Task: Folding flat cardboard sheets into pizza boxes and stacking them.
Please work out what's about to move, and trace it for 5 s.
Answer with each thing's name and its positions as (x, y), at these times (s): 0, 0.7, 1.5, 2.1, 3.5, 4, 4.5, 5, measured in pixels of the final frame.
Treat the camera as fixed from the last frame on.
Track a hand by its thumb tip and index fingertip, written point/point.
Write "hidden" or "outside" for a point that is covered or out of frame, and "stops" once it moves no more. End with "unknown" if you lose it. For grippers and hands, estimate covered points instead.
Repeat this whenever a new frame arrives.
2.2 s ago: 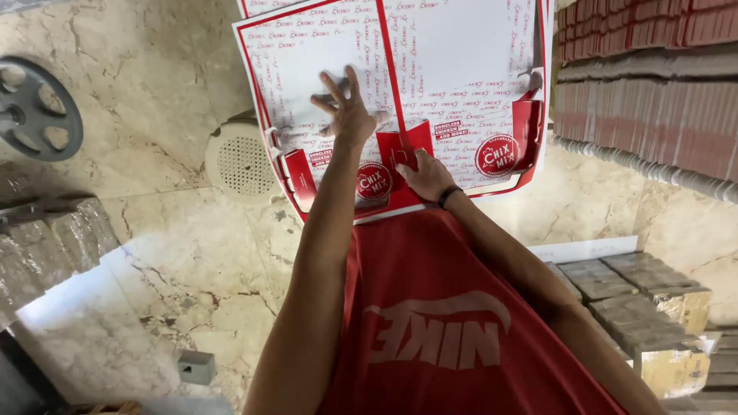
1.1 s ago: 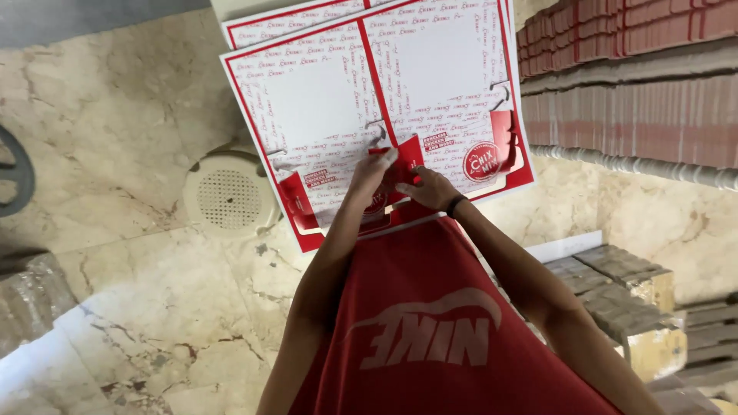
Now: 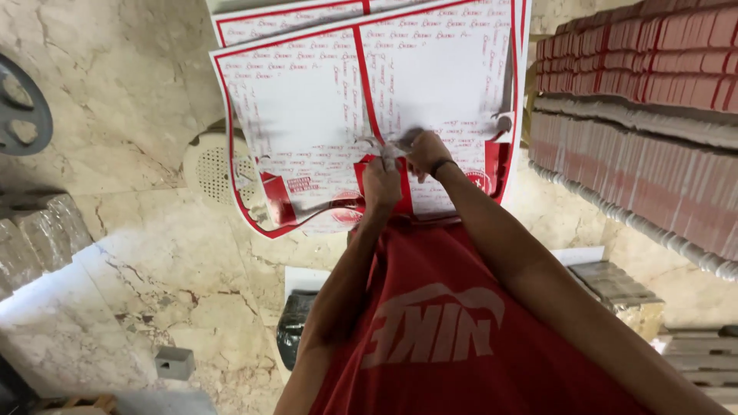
red and white die-cut cardboard sheet frame: (371, 121) (374, 117) (367, 129) (377, 123) (344, 187) (386, 179) (375, 154) (371, 115)
Chix Mix printed flat box blank: (302, 129) (307, 129) (301, 128) (308, 133) (345, 245) (442, 200) (447, 155) (439, 115)
Chix Mix printed flat box blank: (441, 110) (445, 103) (439, 107) (444, 115) (335, 134) (325, 166) (304, 160) (293, 123)
left hand: (386, 159)/(399, 166) (395, 143)/(400, 147) (366, 118)/(383, 120) (390, 201)/(381, 186) (271, 257)/(271, 239) (410, 275)/(411, 280) (264, 233)/(242, 220) (309, 206)/(281, 183)
right hand: (394, 162)/(401, 165) (381, 138)/(404, 142) (398, 152)/(397, 137) (440, 158)/(448, 170) (425, 203)/(429, 187) (465, 257)/(464, 245) (487, 234)/(489, 218) (484, 205)/(490, 193)

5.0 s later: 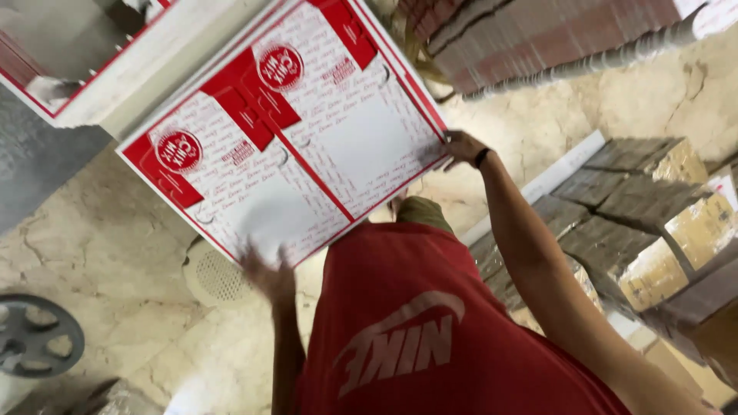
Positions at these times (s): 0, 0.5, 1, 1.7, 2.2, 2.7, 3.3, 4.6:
red and white die-cut cardboard sheet frame: (288, 141) (295, 144) (301, 143) (301, 142) (295, 150) (289, 155) (291, 156) (289, 148)
Chix Mix printed flat box blank: (340, 106) (342, 110) (345, 107) (346, 104) (341, 116) (349, 135) (349, 137) (347, 118)
Chix Mix printed flat box blank: (231, 184) (242, 186) (254, 183) (253, 178) (246, 187) (232, 195) (229, 202) (219, 197)
left hand: (287, 244)/(250, 238) (416, 140)/(382, 99) (428, 150)/(395, 108) (411, 160)/(396, 107) (388, 164)/(393, 121) (352, 194)/(368, 151) (343, 185)/(368, 149) (348, 185)/(370, 144)
right hand: (432, 153)/(433, 142) (431, 153)/(438, 156) (442, 143)/(438, 157) (427, 158)/(444, 166) (438, 150)/(437, 170) (369, 200)/(368, 213) (348, 219)/(345, 237) (355, 208)/(361, 220)

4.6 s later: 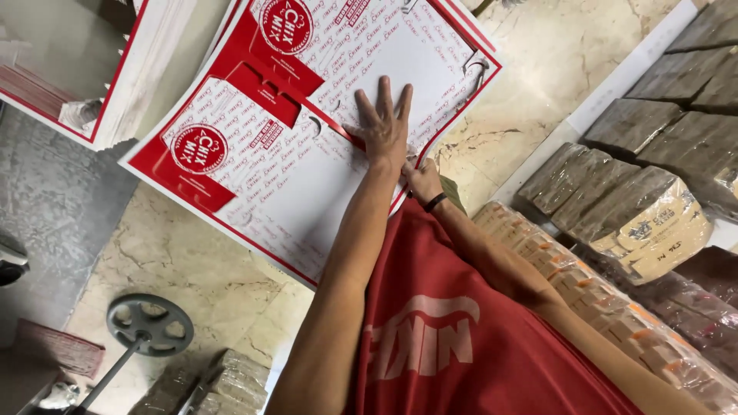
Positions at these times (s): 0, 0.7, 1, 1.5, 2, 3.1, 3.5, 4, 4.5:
red and white die-cut cardboard sheet frame: (321, 115) (336, 129) (326, 114) (317, 120) (327, 133) (327, 120) (319, 114) stops
Chix Mix printed flat box blank: (375, 63) (368, 68) (368, 60) (376, 57) (396, 56) (401, 46) outside hidden outside
Chix Mix printed flat box blank: (265, 184) (275, 180) (283, 171) (282, 178) (281, 182) (288, 185) (289, 181) (270, 164) (270, 164)
left hand: (391, 141)/(407, 88) (387, 135)/(411, 85) (403, 139)/(401, 98) (489, 123)/(479, 83) (497, 121)/(479, 115) (448, 175)/(433, 160) (482, 141)/(465, 114) outside outside
right hand: (403, 164)/(413, 176) (403, 174)/(404, 191) (440, 134)/(437, 143) (499, 59)/(495, 54) (487, 88)/(478, 88) (496, 46)/(494, 55) outside unknown

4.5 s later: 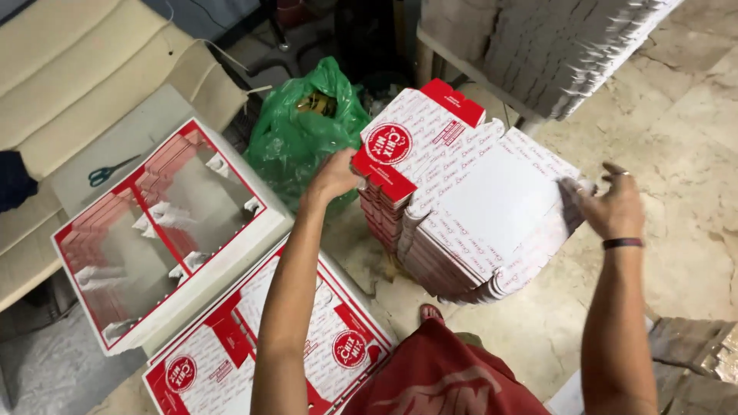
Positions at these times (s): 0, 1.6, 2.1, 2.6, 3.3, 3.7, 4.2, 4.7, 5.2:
red and white die-cut cardboard sheet frame: (259, 352) (277, 362) (276, 360) (278, 370) (296, 377) (288, 385) (285, 376) (287, 384) (267, 351)
Chix Mix printed flat box blank: (213, 383) (228, 406) (222, 406) outside outside outside (216, 413) outside (201, 410)
left hand: (362, 184)/(362, 163) outside/(249, 394) outside/(245, 395) outside/(258, 402) outside outside outside outside outside
right hand: (563, 180)/(587, 180) outside outside outside outside outside outside outside outside

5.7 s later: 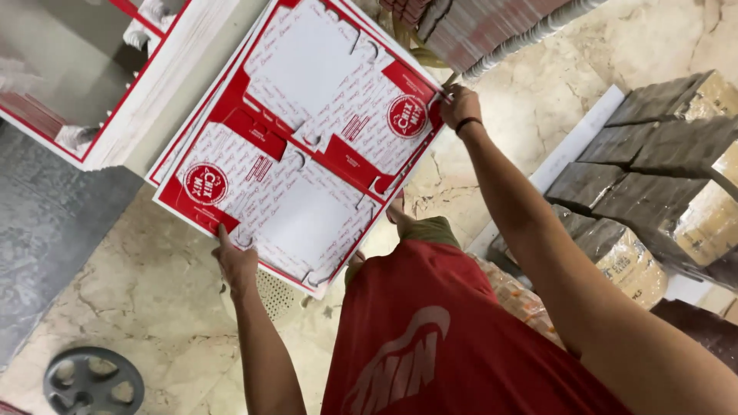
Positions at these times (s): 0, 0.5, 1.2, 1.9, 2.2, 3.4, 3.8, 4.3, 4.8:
red and white die-cut cardboard sheet frame: (300, 144) (300, 144) (306, 149) (308, 145) (313, 142) (290, 109) outside outside outside
left hand: (253, 253)/(222, 226) (253, 254)/(227, 233) (253, 255)/(226, 233) (244, 249)/(232, 233) (234, 264)/(220, 236) (209, 249)/(188, 220) outside outside outside
right hand: (439, 102)/(443, 91) (443, 109)/(448, 95) (406, 72)/(373, 40) (400, 40)/(374, 31) (400, 28)/(370, 19) outside outside outside outside

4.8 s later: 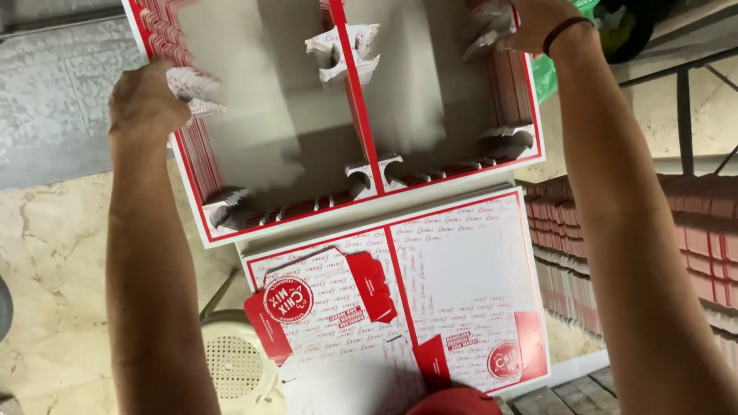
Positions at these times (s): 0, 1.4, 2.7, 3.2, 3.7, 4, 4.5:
red and white die-cut cardboard sheet frame: (348, 58) (363, 115) stops
Chix Mix printed flat box blank: (334, 340) (350, 383) outside outside outside stops
left hand: (180, 108)/(178, 72) (250, 383)/(255, 352) outside outside (591, 280)/(595, 258) (326, 379)/(291, 372) (305, 392)/(281, 383)
right hand: (504, 47)/(509, 23) outside/(449, 402) outside outside outside (542, 347)/(546, 340) (519, 339)/(532, 336)

